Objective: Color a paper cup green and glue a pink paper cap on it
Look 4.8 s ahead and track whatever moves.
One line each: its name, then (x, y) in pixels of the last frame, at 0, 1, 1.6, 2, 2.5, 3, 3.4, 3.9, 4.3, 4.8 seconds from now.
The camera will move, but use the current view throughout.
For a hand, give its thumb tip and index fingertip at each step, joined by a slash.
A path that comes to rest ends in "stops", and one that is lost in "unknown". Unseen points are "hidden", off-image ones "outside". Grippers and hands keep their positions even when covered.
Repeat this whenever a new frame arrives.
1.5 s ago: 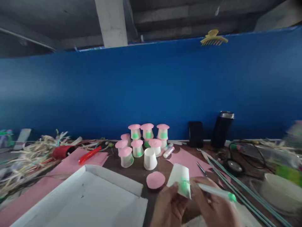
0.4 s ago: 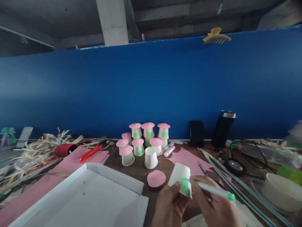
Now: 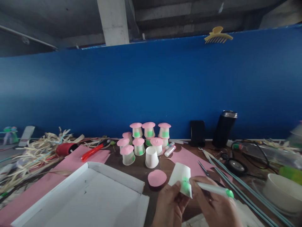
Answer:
left hand: (181, 180)/(181, 180) (176, 179)/(178, 177) (175, 178)/(177, 179) (176, 178)/(175, 184) (176, 179)/(176, 181) (174, 178)/(175, 180) (176, 178)/(179, 179) (176, 178)/(179, 179) (176, 179)/(180, 178) (176, 179)/(181, 177)
right hand: (194, 185)/(190, 182) (196, 184)/(193, 181) (192, 187)/(188, 182) (192, 186)/(188, 183) (191, 187)/(186, 183) (191, 190)/(185, 186) (191, 187)/(187, 184) (191, 185)/(186, 182) (191, 184)/(187, 181) (195, 184)/(193, 181)

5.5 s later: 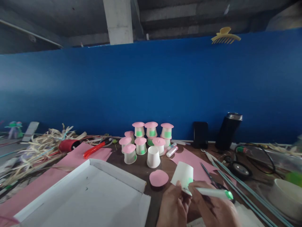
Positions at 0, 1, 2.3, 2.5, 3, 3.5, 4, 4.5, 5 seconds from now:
white marker with green end: (210, 192) (222, 194) (212, 192) (210, 193) stops
right hand: (193, 189)/(189, 186) (199, 188)/(195, 183) (192, 190)/(189, 186) (192, 190)/(189, 187) (192, 190)/(188, 187) (192, 189)/(188, 188) (192, 188)/(189, 187) (193, 190)/(188, 188) (193, 191)/(189, 188)

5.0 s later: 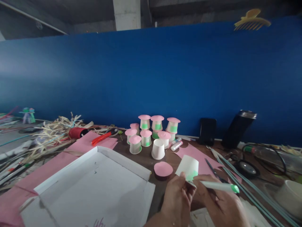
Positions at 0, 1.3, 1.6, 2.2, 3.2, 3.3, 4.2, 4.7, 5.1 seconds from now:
white marker with green end: (216, 185) (227, 196) (222, 197) (219, 191) (220, 189) (219, 188) (219, 188) (227, 192) (222, 191)
left hand: (186, 173)/(188, 173) (183, 172)/(188, 171) (184, 172)/(187, 172) (183, 172)/(184, 174) (182, 171)/(185, 174) (182, 171)/(185, 173) (182, 171)/(185, 172) stops
right hand: (200, 184)/(195, 181) (203, 183)/(203, 179) (200, 186)/(200, 184) (199, 186)/(197, 182) (198, 183)/(197, 181) (198, 183)/(197, 180) (198, 183)/(197, 179) (204, 183)/(202, 180) (199, 184)/(198, 181)

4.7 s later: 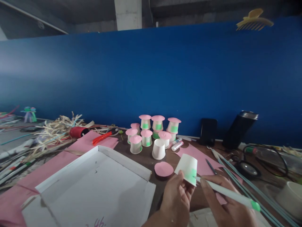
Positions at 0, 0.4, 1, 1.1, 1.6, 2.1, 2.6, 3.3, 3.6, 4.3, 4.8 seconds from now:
white marker with green end: (228, 192) (222, 191) (216, 192) (217, 191) (213, 191) (224, 190) (217, 190) (214, 188) (224, 190) (224, 191) (218, 192)
right hand: (204, 184)/(202, 180) (200, 184)/(198, 181) (197, 186)/(195, 183) (198, 185)/(197, 181) (196, 186)/(194, 181) (202, 183)/(200, 178) (198, 185)/(195, 179) (196, 185)/(194, 181) (202, 183)/(200, 177) (202, 183)/(201, 176) (200, 184)/(197, 179)

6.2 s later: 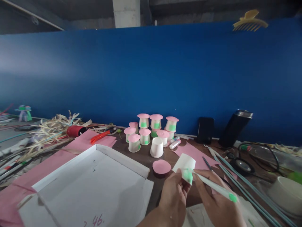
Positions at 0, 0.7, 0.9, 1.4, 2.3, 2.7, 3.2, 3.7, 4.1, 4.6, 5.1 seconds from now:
white marker with green end: (213, 185) (214, 186) (216, 186) (214, 185) (221, 194) (214, 197) (214, 194) (211, 194) (211, 192) (210, 192) (220, 193)
right hand: (198, 179)/(194, 174) (196, 178)/(194, 175) (198, 177)/(197, 174) (196, 178)/(194, 177) (199, 183)/(197, 176) (195, 186)/(193, 180) (196, 184)/(194, 179) (193, 186)/(191, 185) (195, 183)/(191, 178) (194, 183)/(191, 177) (199, 181)/(198, 177)

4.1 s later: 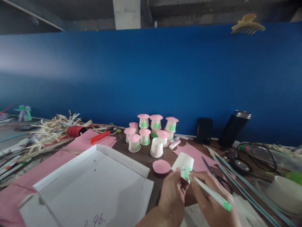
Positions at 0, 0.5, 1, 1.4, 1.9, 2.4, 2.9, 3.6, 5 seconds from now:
white marker with green end: (209, 190) (208, 191) (217, 192) (214, 190) (211, 188) (211, 188) (209, 188) (208, 189) (213, 188)
right hand: (193, 182)/(190, 177) (192, 182)/(190, 177) (197, 180)/(196, 176) (196, 180)/(195, 175) (195, 179)/(193, 175) (195, 179)/(193, 175) (193, 180)/(191, 177) (192, 181)/(190, 177) (195, 178)/(194, 174)

